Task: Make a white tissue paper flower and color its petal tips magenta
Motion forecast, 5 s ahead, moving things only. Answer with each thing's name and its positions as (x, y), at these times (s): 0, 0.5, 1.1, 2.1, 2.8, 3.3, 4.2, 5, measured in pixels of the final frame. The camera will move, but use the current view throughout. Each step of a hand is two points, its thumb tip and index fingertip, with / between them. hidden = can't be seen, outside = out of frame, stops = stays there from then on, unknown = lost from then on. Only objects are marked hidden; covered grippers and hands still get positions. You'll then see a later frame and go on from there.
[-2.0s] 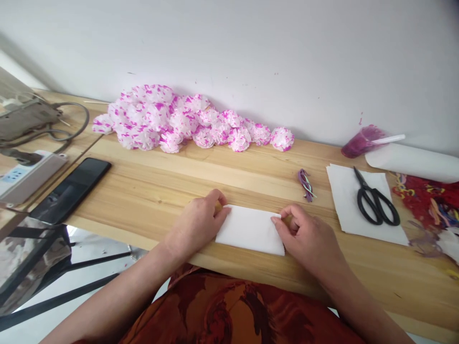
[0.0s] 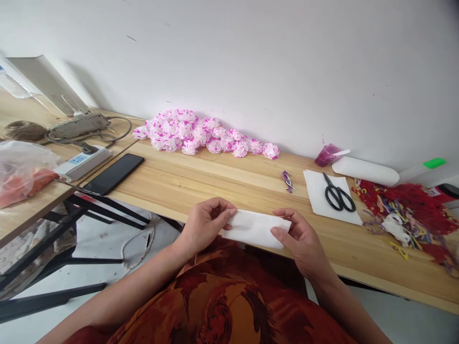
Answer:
folded white tissue paper: (256, 228) (256, 228) (258, 229) (257, 230) (256, 230) (254, 231) (258, 230) (270, 230)
left hand: (237, 210)/(234, 214) (240, 221)/(237, 207) (238, 218)/(233, 208) (235, 214)/(231, 212) (234, 211)/(230, 212) (232, 209)/(231, 206) (242, 220)/(239, 224) (255, 231)/(281, 232)
right hand: (273, 227)/(276, 216) (270, 221)/(271, 225) (274, 222)/(274, 220) (273, 225)/(275, 226) (272, 226)/(274, 228) (269, 225)/(271, 226) (277, 214)/(278, 224) (281, 209)/(278, 211)

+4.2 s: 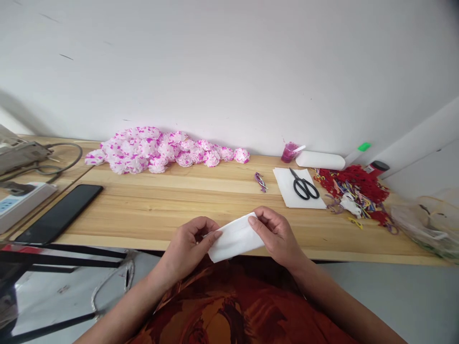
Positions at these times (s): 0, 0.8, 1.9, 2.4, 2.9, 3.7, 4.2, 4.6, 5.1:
folded white tissue paper: (236, 238) (246, 236) (253, 193) (230, 173) (225, 162) stops
black scissors: (303, 185) (303, 185) (303, 185) (299, 183) (304, 185) (246, 210) (244, 205) (242, 199) (244, 195)
left hand: (220, 232)/(218, 237) (233, 241)/(257, 235) (254, 193)/(259, 182) (232, 171)/(234, 162) (226, 164)/(226, 148) (226, 163)/(225, 145) stops
right hand: (250, 218)/(253, 228) (252, 213)/(250, 215) (261, 188)/(259, 182) (298, 190)/(296, 185) (308, 191)/(308, 188) (247, 206)/(237, 221) (246, 196)/(234, 214) (245, 189)/(231, 207) (247, 185)/(233, 203)

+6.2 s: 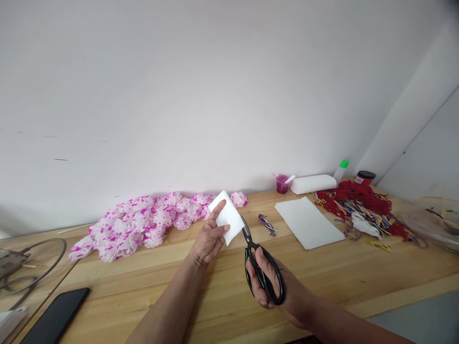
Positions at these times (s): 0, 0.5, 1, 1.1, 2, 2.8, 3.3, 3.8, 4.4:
folded white tissue paper: (227, 217) (229, 218) (231, 218) (230, 219) (235, 221) (237, 223) (235, 225) (237, 227) (238, 228)
black scissors: (257, 259) (257, 257) (257, 252) (257, 252) (258, 249) (262, 251) (261, 255) (260, 250) (262, 252)
left hand: (230, 227)/(223, 201) (233, 229)/(227, 203) (234, 229)/(225, 202) (235, 229)/(225, 202) (239, 233)/(228, 203) (239, 233)/(230, 205) (236, 225)/(231, 211) (238, 228)/(232, 210) (239, 228)/(233, 211)
right hand: (258, 247)/(252, 276) (260, 244)/(246, 272) (261, 238)/(248, 265) (260, 238)/(249, 266) (262, 236)/(248, 264) (260, 238)/(254, 265) (259, 242)/(252, 272) (261, 236)/(250, 264) (263, 238)/(254, 267)

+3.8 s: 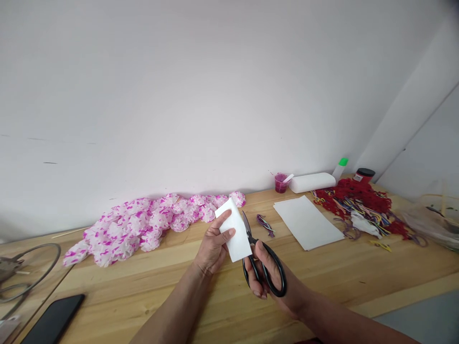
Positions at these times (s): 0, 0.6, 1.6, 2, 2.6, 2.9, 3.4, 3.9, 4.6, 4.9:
folded white tissue paper: (234, 229) (235, 230) (237, 234) (239, 237) (241, 239) (242, 242) (243, 243) (241, 237) stops
black scissors: (257, 253) (259, 255) (259, 254) (260, 252) (262, 252) (264, 251) (264, 250) (293, 211) (311, 218) (311, 218)
left hand: (235, 230)/(229, 211) (236, 231)/(230, 212) (240, 235)/(235, 215) (244, 240)/(240, 219) (245, 241)/(241, 220) (247, 245)/(245, 224) (246, 245)/(245, 225) (241, 234)/(241, 219) (225, 218)/(235, 217) (227, 220)/(237, 219)
right hand: (257, 239)/(247, 268) (260, 241)/(251, 270) (256, 241)/(253, 270) (261, 238)/(250, 265) (259, 238)/(258, 267) (261, 234)/(252, 264) (261, 237)/(258, 264) (290, 215)/(298, 219) (259, 245)/(255, 235) (258, 245)/(254, 243)

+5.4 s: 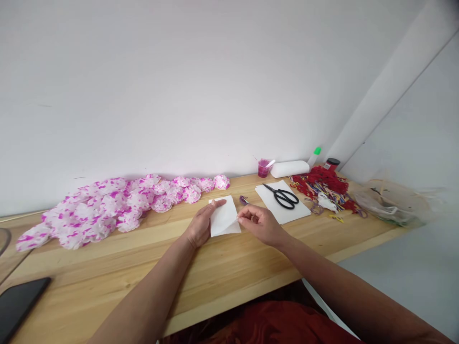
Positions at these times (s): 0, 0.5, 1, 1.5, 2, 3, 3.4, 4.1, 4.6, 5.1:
folded white tissue paper: (224, 216) (232, 220) (232, 218) (232, 229) (235, 246) (239, 269) stops
white tissue paper piece: hidden (246, 196) (269, 198) (270, 201) stops
left hand: (217, 201)/(225, 201) (231, 215)/(226, 199) (232, 220)/(229, 207) (234, 236)/(229, 220) (234, 279)/(240, 264) (232, 310)/(240, 302) (233, 311)/(239, 306) (233, 311)/(235, 312) (235, 311)/(233, 314) (236, 308)/(232, 315)
right hand: (240, 220)/(240, 221) (265, 192)/(265, 194) (291, 200)/(288, 200) (284, 212)/(280, 211) (251, 270)/(244, 267) (259, 297)/(256, 299) (260, 298)/(258, 301) (259, 300)/(263, 302) (259, 299)/(266, 305) (260, 298)/(269, 305)

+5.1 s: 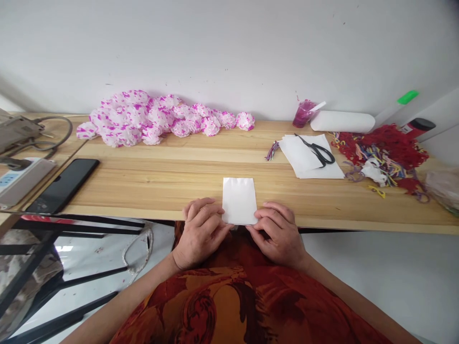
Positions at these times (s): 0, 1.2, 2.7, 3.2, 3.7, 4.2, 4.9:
left hand: (228, 224)/(224, 227) (228, 223)/(232, 224) (228, 226)/(232, 224) (227, 226)/(229, 226) (227, 226)/(224, 229) (225, 224)/(234, 221) (226, 228)/(231, 225)
right hand: (252, 226)/(259, 233) (253, 224)/(256, 228) (254, 228)/(252, 227) (254, 228)/(255, 229) (254, 226)/(260, 233) (255, 225)/(252, 224) (255, 227)/(255, 230)

